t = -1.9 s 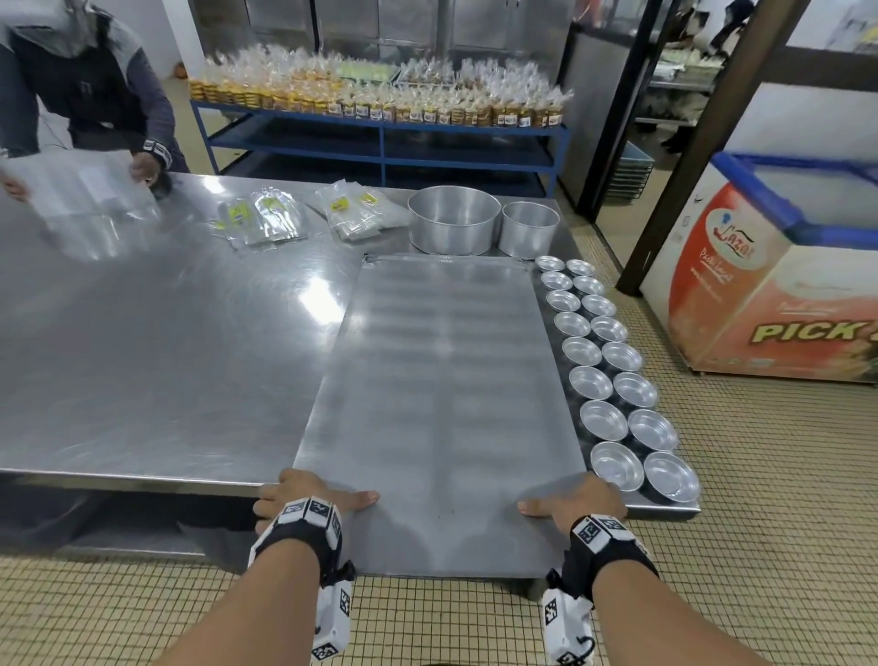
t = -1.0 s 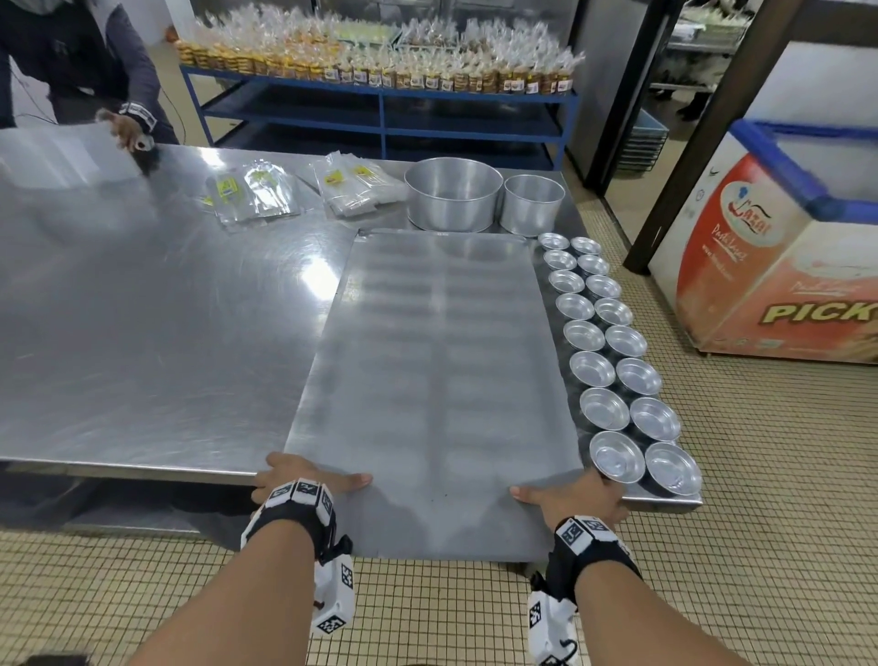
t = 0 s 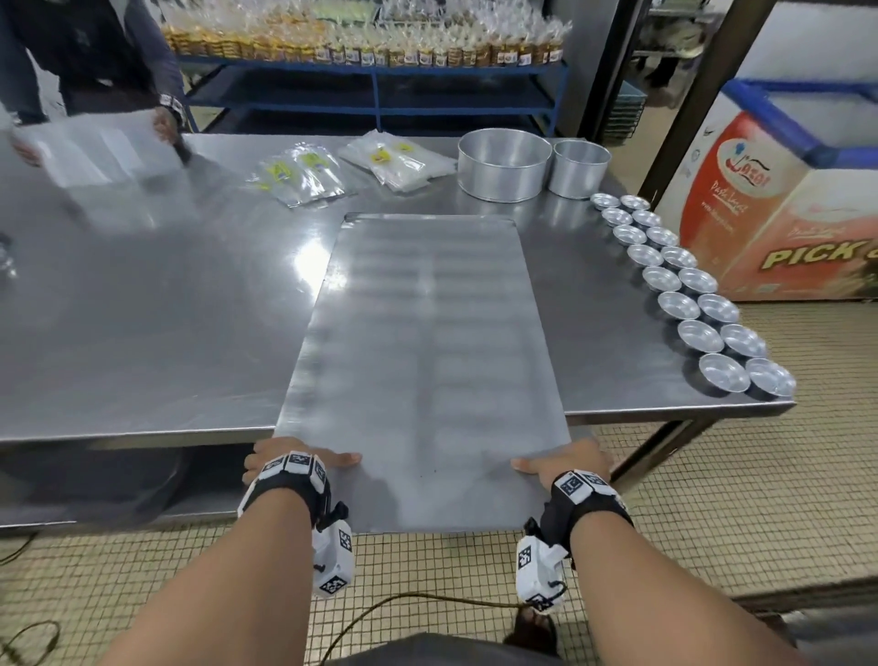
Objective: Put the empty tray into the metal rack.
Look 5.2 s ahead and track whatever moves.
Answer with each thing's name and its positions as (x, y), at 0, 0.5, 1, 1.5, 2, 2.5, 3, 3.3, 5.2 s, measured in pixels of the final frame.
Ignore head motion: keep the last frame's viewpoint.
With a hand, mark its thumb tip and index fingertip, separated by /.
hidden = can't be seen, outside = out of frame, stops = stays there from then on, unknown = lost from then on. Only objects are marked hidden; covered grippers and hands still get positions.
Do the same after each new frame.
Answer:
large flat metal baking tray: (425, 360) (407, 373) (414, 373) (398, 374) (341, 392) (390, 499) (375, 597) outside hidden
left hand: (366, 451)/(272, 462) (330, 455)/(269, 474) (324, 425)/(288, 456) (297, 426)/(271, 445) (241, 390)/(221, 396) (278, 445)/(256, 439) (294, 450)/(293, 437) (269, 490)/(264, 458) unknown
right hand: (493, 461)/(565, 460) (495, 482)/(560, 476) (494, 424)/(549, 450) (486, 432)/(528, 448) (419, 507)/(434, 537) outside outside outside unknown

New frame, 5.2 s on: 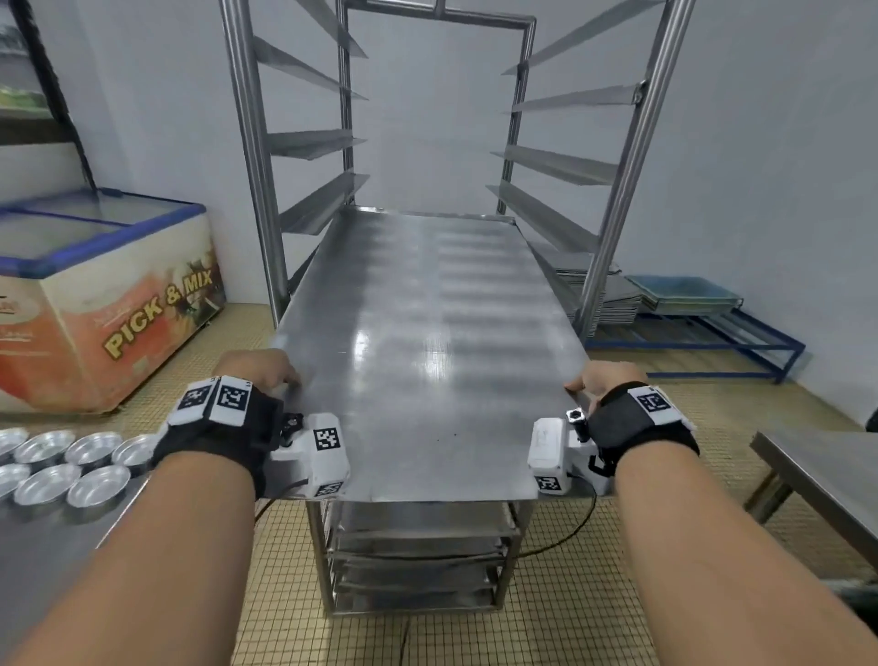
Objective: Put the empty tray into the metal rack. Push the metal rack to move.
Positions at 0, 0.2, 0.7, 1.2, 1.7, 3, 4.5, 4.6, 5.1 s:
large flat metal baking tray: (428, 343) (428, 319) (435, 295) (437, 290) (435, 290) (432, 251) (429, 230) stops
tall steel tray rack: (432, 295) (432, 295) (432, 295) (432, 295) (432, 295) (432, 295) (430, 202) (429, 200) (426, 194)
right hand: (567, 391)/(581, 396) (555, 355)/(562, 361) (541, 321)/(557, 322) (545, 307)/(562, 313) (524, 388)/(528, 349) (500, 305)/(494, 281) (594, 206)/(606, 213) (588, 204)/(599, 211) (557, 193)/(568, 197)

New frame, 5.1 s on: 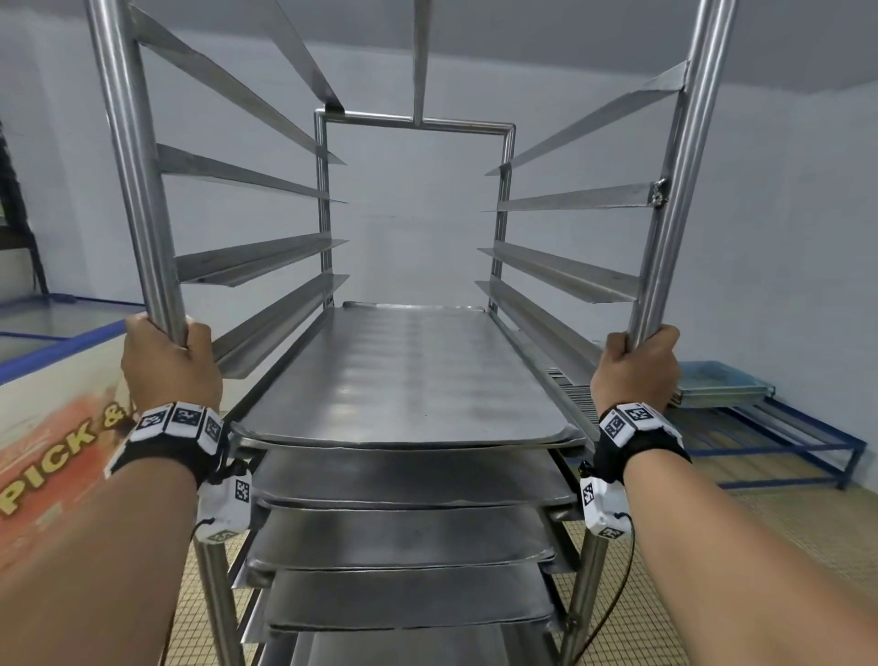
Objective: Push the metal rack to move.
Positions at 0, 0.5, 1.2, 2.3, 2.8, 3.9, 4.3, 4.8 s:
tall steel tray rack: (409, 341) (412, 310) (407, 289) (421, 268) (422, 262) (431, 255) stops
left hand: (183, 318)/(166, 331) (248, 289)/(236, 298) (294, 269)/(282, 279) (343, 254)/(335, 260) (354, 251)/(349, 256) (379, 245)/(374, 247) (387, 244)/(381, 246) (387, 244)/(382, 245)
right hand: (629, 335)/(646, 340) (569, 304)/(583, 307) (528, 282)/(538, 284) (502, 264)/(508, 265) (496, 259)/(501, 261) (492, 252)/(496, 253) stops

